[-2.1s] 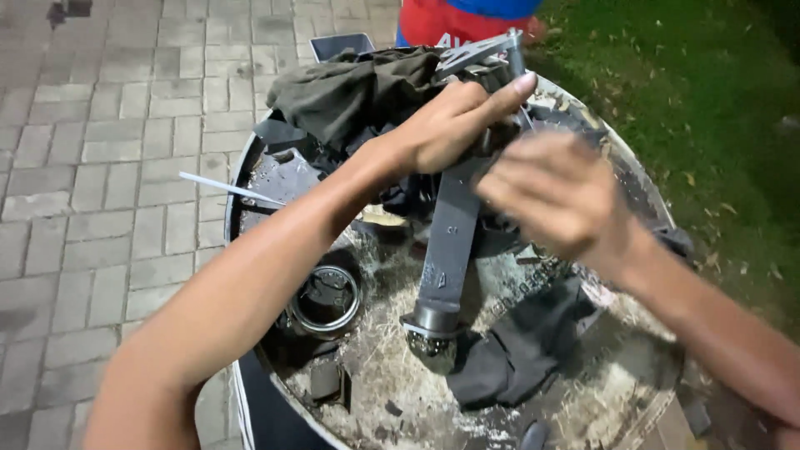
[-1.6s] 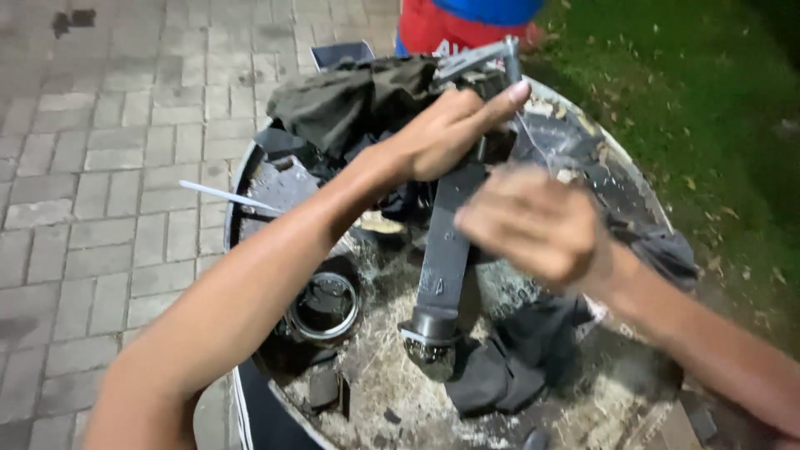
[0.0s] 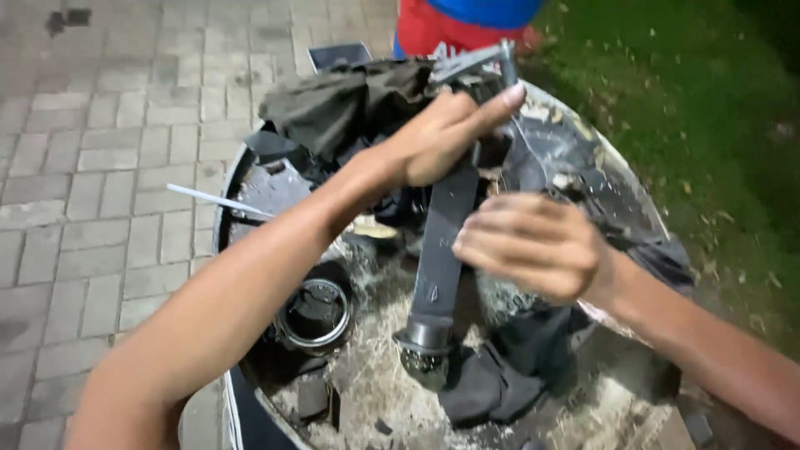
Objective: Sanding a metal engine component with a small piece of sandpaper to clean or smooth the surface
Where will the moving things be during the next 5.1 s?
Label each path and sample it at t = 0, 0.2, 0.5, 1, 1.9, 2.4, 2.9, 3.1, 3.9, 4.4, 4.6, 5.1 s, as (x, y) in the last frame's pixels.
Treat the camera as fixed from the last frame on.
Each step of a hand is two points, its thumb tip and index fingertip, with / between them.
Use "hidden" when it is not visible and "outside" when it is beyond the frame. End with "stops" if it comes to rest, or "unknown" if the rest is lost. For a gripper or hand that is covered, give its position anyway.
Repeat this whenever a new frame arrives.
long gray metal engine part: (440, 260) (440, 256) (442, 250) (434, 247) (441, 247) (451, 251) (452, 247) (449, 246) (442, 244) (446, 246) (450, 248) (448, 265)
left hand: (514, 91)/(454, 135) (515, 88)/(453, 127) (508, 77)/(461, 142) (487, 85)/(471, 123) (487, 118)/(475, 151) (513, 124)/(490, 142) (518, 139)/(499, 153) (515, 139)/(499, 147) (489, 124)/(481, 152) (497, 128)/(486, 158) (506, 129)/(499, 159) (500, 137)/(491, 177)
right hand: (491, 224)/(488, 227) (539, 159)/(514, 161) (520, 156)/(510, 154) (539, 166)/(527, 164) (534, 197)/(519, 197) (471, 251)/(468, 232) (460, 261)/(469, 246) (460, 256)/(461, 236) (472, 248)/(475, 231) (470, 252)/(463, 226) (471, 248)/(464, 232) (467, 262)/(469, 240)

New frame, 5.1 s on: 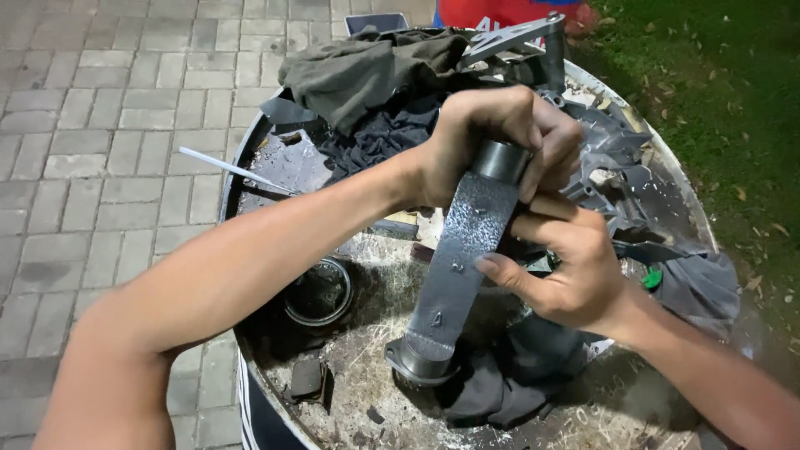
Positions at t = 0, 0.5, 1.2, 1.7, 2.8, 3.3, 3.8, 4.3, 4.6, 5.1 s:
long gray metal engine part: (459, 262) (456, 256) (454, 254) (456, 256) (455, 252) (453, 255) (456, 255) (456, 249) (450, 250) (448, 246)
small yellowish sandpaper piece: hidden hidden (476, 288) (489, 268) (467, 282) (482, 263) (478, 262) (479, 264) (499, 239) (471, 268)
left hand: (532, 126)/(517, 171) (522, 120)/(511, 174) (525, 128)/(510, 173) (525, 125)/(509, 166) (523, 124)/(507, 163) (525, 124)/(509, 163) (521, 127)/(507, 168) (526, 124)/(510, 169) (523, 120)/(507, 165) (522, 115)/(493, 166)
right hand: (482, 261)/(487, 237) (524, 262)/(510, 247) (463, 343)/(459, 331) (457, 332)/(458, 328) (452, 334)/(452, 332) (447, 322)/(450, 323) (445, 322)/(447, 326) (452, 320)/(452, 320) (464, 293)/(466, 300) (447, 335)/(445, 331)

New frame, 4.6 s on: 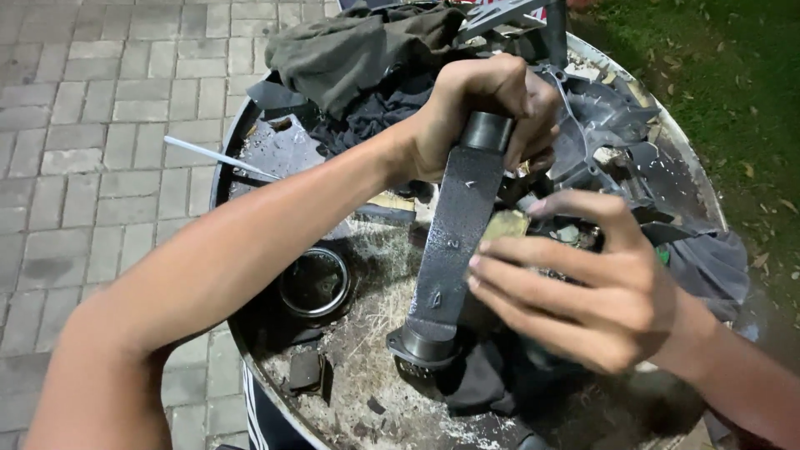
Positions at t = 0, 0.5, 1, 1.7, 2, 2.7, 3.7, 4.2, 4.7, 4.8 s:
small yellowish sandpaper piece: (504, 230) (474, 260) (462, 275) (453, 297) (430, 292) (442, 281) (443, 278) (420, 289) (459, 297) (431, 297)
left hand: (528, 101)/(511, 151) (528, 96)/(496, 152) (531, 101)/(507, 154) (534, 101)/(507, 166) (533, 105)/(506, 162) (535, 107)/(510, 159) (546, 87)/(518, 162) (550, 85)/(517, 158) (550, 94)/(514, 162) (546, 88)/(513, 163)
right hand: (467, 287)/(470, 294) (451, 331)/(448, 327) (449, 334)/(451, 332) (450, 335)/(442, 328) (463, 363)/(423, 318) (464, 341)/(425, 305) (467, 360)/(422, 311) (467, 366)/(413, 318) (480, 349)/(431, 322) (451, 326)/(421, 314)

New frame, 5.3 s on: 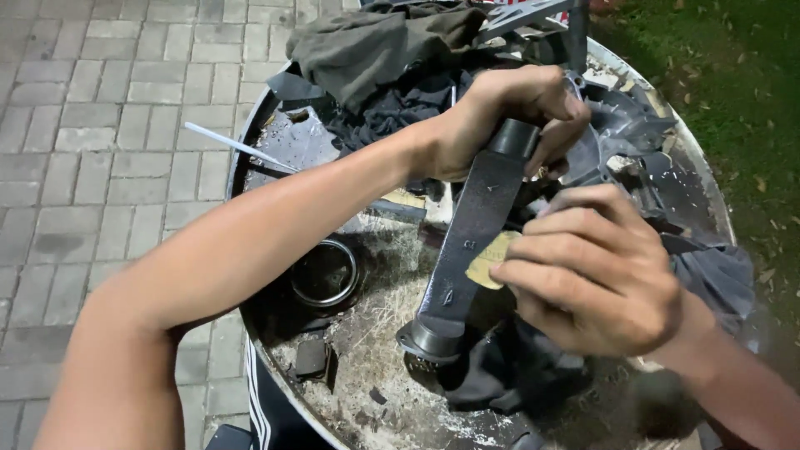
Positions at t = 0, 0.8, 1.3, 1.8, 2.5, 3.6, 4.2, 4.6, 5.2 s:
long gray metal engine part: (470, 239) (500, 303) (436, 226) (351, 247) (350, 258) (352, 269) (353, 262) stops
small yellowish sandpaper piece: (491, 261) (552, 246) (473, 257) (412, 266) (408, 305) (411, 285) (413, 288) (404, 315) hidden
left hand: (573, 103)/(534, 146) (734, 95)/(575, 213) (499, 54)/(509, 104) (286, 92)/(324, 158) (278, 122)/(333, 175) (284, 146)/(333, 207) (274, 142)/(340, 195) (281, 147)/(345, 202) (282, 148)/(337, 202)
right hand: (504, 292)/(495, 269) (572, 272)/(560, 264) (449, 291)/(432, 291) (418, 338)/(404, 288) (426, 365)/(407, 314) (414, 326)/(414, 298) (420, 337)/(414, 308) (421, 361)/(406, 317) (420, 350)/(410, 297)

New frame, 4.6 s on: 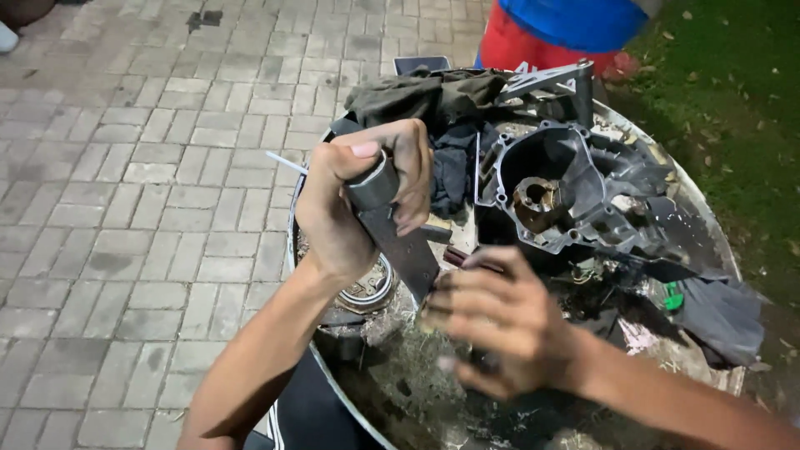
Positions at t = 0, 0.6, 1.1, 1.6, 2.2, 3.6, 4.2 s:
small yellowish sandpaper piece: (429, 312) hidden hidden hidden hidden (436, 286) (435, 293)
right hand: (442, 352)/(430, 316) (441, 343)/(434, 300) (434, 341)/(428, 312) (439, 345)/(430, 311) (442, 326)/(436, 294) (444, 339)/(436, 297) (441, 349)/(429, 310)

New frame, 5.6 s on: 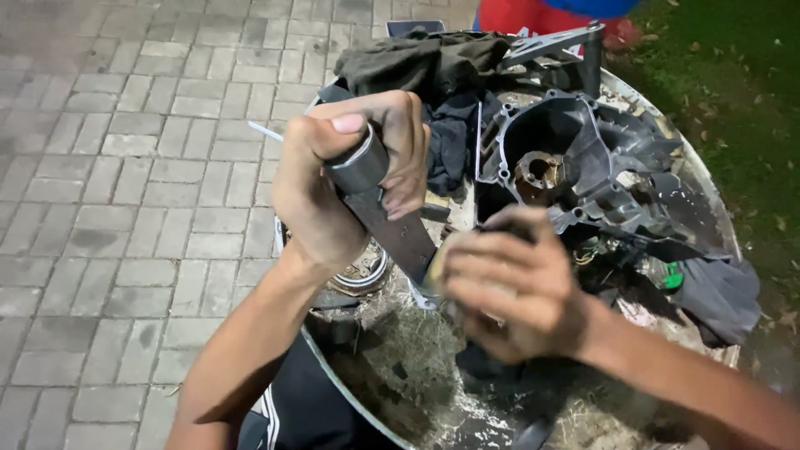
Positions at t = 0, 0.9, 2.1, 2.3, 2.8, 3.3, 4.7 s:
right hand: (449, 309)/(443, 291) (444, 330)/(432, 292) (442, 328)/(429, 302) (438, 329)/(427, 302) (439, 325)/(425, 302) (444, 313)/(438, 290) (445, 310)/(431, 293)

